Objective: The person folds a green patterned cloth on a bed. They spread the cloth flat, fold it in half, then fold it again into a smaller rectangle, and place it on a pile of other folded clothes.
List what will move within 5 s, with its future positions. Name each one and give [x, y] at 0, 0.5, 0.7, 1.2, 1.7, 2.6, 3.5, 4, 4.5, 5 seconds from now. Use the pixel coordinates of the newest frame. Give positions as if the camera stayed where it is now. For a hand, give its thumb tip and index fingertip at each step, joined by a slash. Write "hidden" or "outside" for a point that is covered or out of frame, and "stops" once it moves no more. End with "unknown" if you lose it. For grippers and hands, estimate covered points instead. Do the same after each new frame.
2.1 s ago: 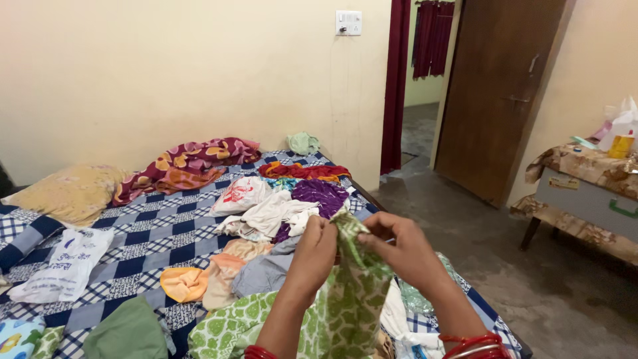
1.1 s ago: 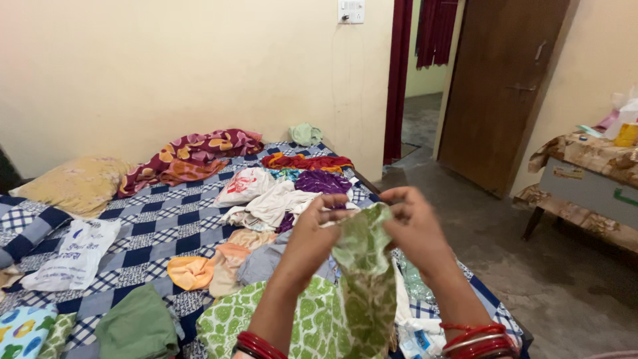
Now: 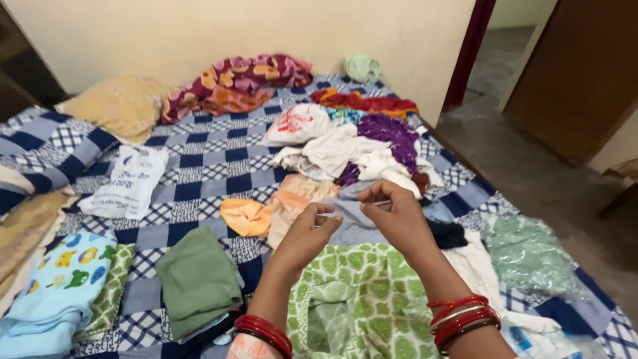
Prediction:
green and white patterned tunic: [361, 299] [384, 336] [395, 346] [402, 350] [398, 337] [424, 345] [466, 283] [619, 358] outside hidden
left hand: [340, 220]/[333, 213] [334, 261]/[322, 249] [335, 306]/[329, 279] [315, 319]/[317, 296] [344, 281]/[343, 279] [436, 331]/[396, 311] [344, 164]/[326, 123] [474, 199]/[472, 175] unknown
right hand: [363, 207]/[363, 203] [338, 262]/[341, 253] [339, 303]/[335, 279] [370, 354]/[366, 336] [369, 291]/[369, 260] [426, 257]/[411, 251] outside unknown

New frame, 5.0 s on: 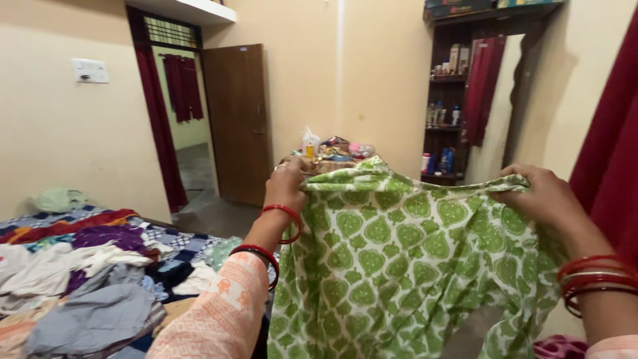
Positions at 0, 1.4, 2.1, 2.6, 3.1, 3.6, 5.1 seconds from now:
green and white patterned tunic: [404, 279] [400, 353] [428, 350] outside outside outside [328, 275]
left hand: [299, 188]/[305, 169] [339, 301]/[348, 264] [337, 269]/[337, 265] [341, 317]/[342, 295] [239, 294]/[239, 291] [220, 330]/[224, 315] [224, 198]/[246, 203]
right hand: [494, 197]/[496, 194] [481, 257]/[480, 246] [506, 248]/[498, 251] [552, 246]/[537, 247] [521, 302]/[519, 284] [506, 271]/[500, 256] [393, 176]/[382, 178]

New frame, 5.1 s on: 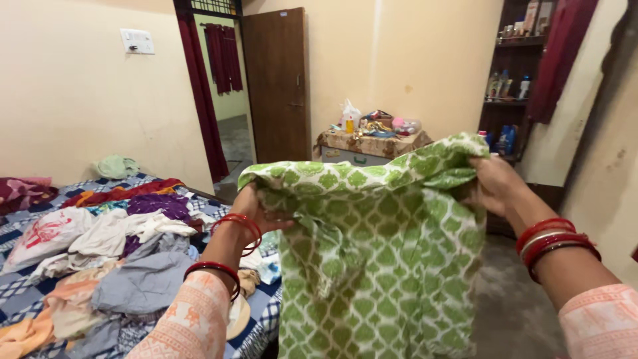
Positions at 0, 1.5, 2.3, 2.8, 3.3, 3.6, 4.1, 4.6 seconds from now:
green and white patterned tunic: [379, 274] [243, 168] [224, 161] [180, 156] [157, 116] [162, 123] [181, 185] [206, 198]
left hand: [259, 178]/[283, 184] [139, 100]/[157, 98] [120, 107]/[137, 110] [97, 90]/[100, 95] [56, 30]/[67, 34] [31, 58]/[38, 62] [59, 188]/[49, 191] [144, 221]/[132, 224]
right hand: [469, 158]/[451, 159] [262, 117]/[260, 80] [240, 113]/[227, 85] [203, 109]/[193, 82] [186, 68]/[182, 33] [189, 64]/[187, 66] [226, 152]/[218, 141] [244, 162]/[233, 161]

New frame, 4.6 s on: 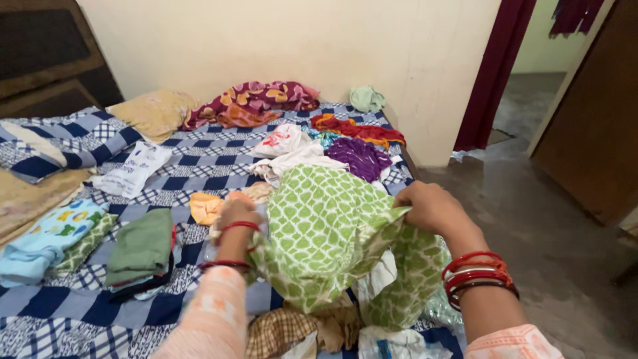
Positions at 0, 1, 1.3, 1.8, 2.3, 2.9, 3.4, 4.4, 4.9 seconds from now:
green and white patterned tunic: [329, 234] [336, 248] [338, 245] [332, 242] [341, 243] [358, 223] [364, 212] [407, 216] [430, 225]
left hand: [261, 217]/[254, 212] [409, 258]/[405, 250] [415, 300]/[400, 265] [412, 268]/[393, 232] [447, 232]/[439, 228] [473, 179]/[456, 194] [583, 198]/[586, 184] outside outside
right hand: [413, 218]/[398, 204] [488, 262]/[484, 252] [499, 220]/[503, 213] [441, 210]/[436, 195] [458, 206]/[468, 201] [528, 207]/[527, 177] outside outside outside

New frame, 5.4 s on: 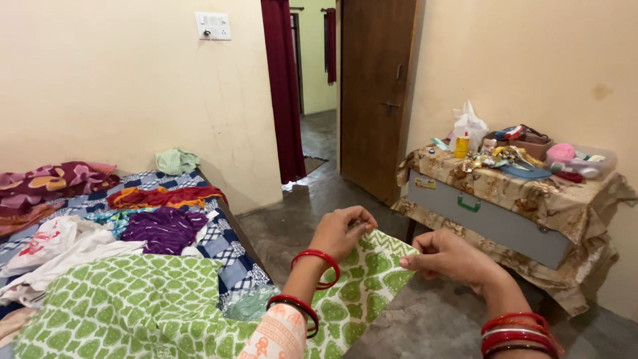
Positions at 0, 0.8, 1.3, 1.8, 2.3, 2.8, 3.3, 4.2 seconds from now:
green and white patterned tunic: [159, 319] [161, 325] [175, 319] [171, 323] [154, 343] [147, 352] [131, 351] outside
left hand: [369, 226]/[371, 223] [365, 265]/[363, 240] [375, 237]/[350, 229] [370, 237]/[354, 206] [357, 256]/[362, 247] [323, 241]/[334, 238] [271, 241]/[280, 251] [176, 298]/[172, 307]
right hand: [401, 261]/[421, 270] [414, 278]/[439, 281] [418, 268]/[437, 278] [415, 255]/[425, 250] [381, 232]/[384, 219] [355, 251]/[350, 250] [306, 259]/[306, 255] [248, 324]/[249, 311]

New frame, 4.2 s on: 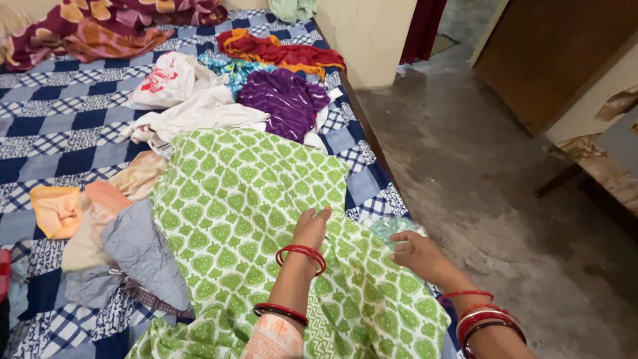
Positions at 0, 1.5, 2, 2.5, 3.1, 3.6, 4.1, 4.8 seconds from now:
green and white patterned tunic: [274, 249] [246, 273] [256, 258] [267, 260] [274, 288] [276, 304] [260, 297] [230, 286]
left hand: [327, 208]/[313, 210] [120, 304]/[149, 283] [223, 300]/[207, 279] [217, 346]/[221, 321] outside outside outside outside/[151, 358]
right hand: [392, 257]/[391, 240] [191, 287]/[195, 270] [279, 295]/[293, 279] [296, 340]/[311, 321] outside outside outside outside

